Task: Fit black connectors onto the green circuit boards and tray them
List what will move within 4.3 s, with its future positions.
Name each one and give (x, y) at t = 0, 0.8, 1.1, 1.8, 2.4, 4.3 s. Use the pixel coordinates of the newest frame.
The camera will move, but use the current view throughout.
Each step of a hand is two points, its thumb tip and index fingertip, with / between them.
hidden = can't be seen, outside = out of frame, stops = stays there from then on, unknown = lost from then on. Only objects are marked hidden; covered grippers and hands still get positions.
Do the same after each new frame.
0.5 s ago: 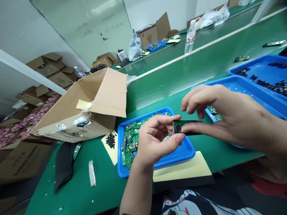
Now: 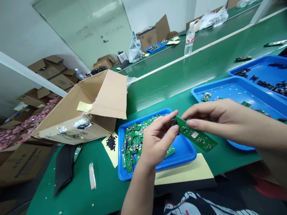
green circuit board: (195, 135) (190, 137) (193, 139) (195, 136) (193, 136) (235, 128)
left hand: (188, 128)/(183, 112) (190, 131)/(181, 123) (198, 136)/(185, 130) (191, 129)/(190, 127) (186, 124)/(181, 129) (188, 189)/(187, 184)
right hand: (180, 126)/(183, 131) (187, 133)/(182, 141) (183, 129)/(181, 133) (183, 123)/(184, 131) (179, 124)/(177, 128) (212, 165)/(212, 170)

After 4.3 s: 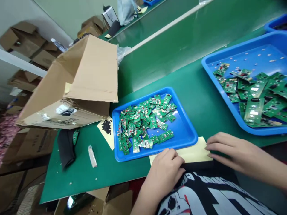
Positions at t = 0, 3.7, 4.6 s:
black foam strip: hidden (178, 155) (205, 155)
left hand: (182, 170)/(182, 167) (165, 137)/(168, 142) (179, 137)/(186, 133)

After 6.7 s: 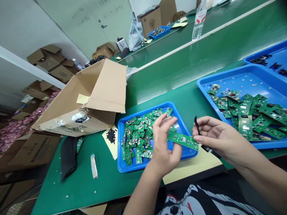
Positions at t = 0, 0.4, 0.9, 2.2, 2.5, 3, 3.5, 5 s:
black foam strip: (204, 146) (205, 145) (216, 135) (219, 144) (219, 144) (218, 144) (216, 138) (202, 154)
green circuit board: (183, 140) (184, 137) (188, 145) (197, 154) (197, 154) (194, 155) (192, 153) (186, 169)
left hand: (178, 142)/(179, 125) (182, 136)/(171, 127) (187, 138)/(187, 124) (194, 137)/(200, 126) (193, 137)/(198, 126) (192, 137)/(199, 135) (192, 134)/(197, 130) (209, 167)/(202, 112)
right hand: (191, 139)/(194, 126) (191, 135)/(196, 127) (206, 134)/(205, 139) (211, 143)/(209, 146) (213, 148)/(207, 146) (207, 145)/(205, 142) (198, 136)/(217, 148) (212, 140)/(196, 151)

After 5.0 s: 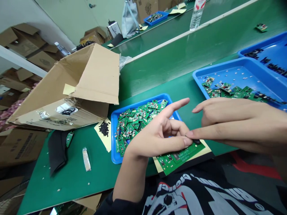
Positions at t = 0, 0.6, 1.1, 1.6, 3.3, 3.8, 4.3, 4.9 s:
black foam strip: (197, 141) (189, 124) (192, 125) hidden (218, 122) (191, 122) (189, 122) (215, 156)
green circuit board: (180, 156) (177, 111) (177, 111) (176, 111) (196, 109) (192, 119) (199, 130) (197, 138)
left hand: (203, 153)/(198, 100) (201, 139)/(186, 111) (196, 133)/(196, 119) (200, 134)/(194, 125) (198, 133)/(192, 112) (200, 137)/(199, 113) (194, 133)/(207, 108) (191, 124)/(206, 107)
right hand: (208, 127)/(191, 138) (199, 122)/(189, 126) (216, 135)/(202, 133) unknown

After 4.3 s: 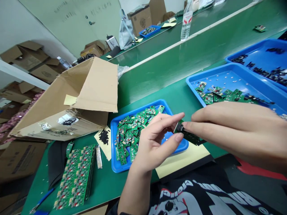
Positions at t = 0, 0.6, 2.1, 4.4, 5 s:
black foam strip: (181, 128) (203, 158) (206, 153) (214, 143) (211, 146)
green circuit board: (189, 134) (186, 142) (183, 155) (176, 141) (170, 120)
left hand: (186, 138)/(193, 115) (181, 130)/(190, 114) (194, 136)/(177, 107) (193, 139)/(175, 129) (178, 124)/(167, 109)
right hand: (206, 130)/(191, 134) (191, 127)/(181, 130) (199, 127)/(178, 132) (199, 127)/(181, 136) (186, 116)/(179, 122)

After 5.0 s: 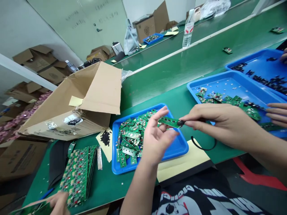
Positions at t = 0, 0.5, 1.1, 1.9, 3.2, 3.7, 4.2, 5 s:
black foam strip: (209, 149) (214, 154) (212, 155) (208, 154) hidden hidden (182, 127) (194, 122)
green circuit board: (170, 122) (177, 127) (178, 130) (180, 113) (195, 128) (200, 135) (198, 143) (192, 142)
left hand: (178, 126)/(168, 112) (188, 136)/(182, 131) (188, 142)/(181, 125) (182, 125)/(177, 109) (185, 128)/(196, 118) (199, 143)/(192, 123) (187, 132)/(193, 123) (189, 129)/(188, 123)
right hand: (186, 119)/(179, 125) (198, 128)/(184, 132) (191, 126)/(183, 132) (188, 122)/(185, 131) unknown

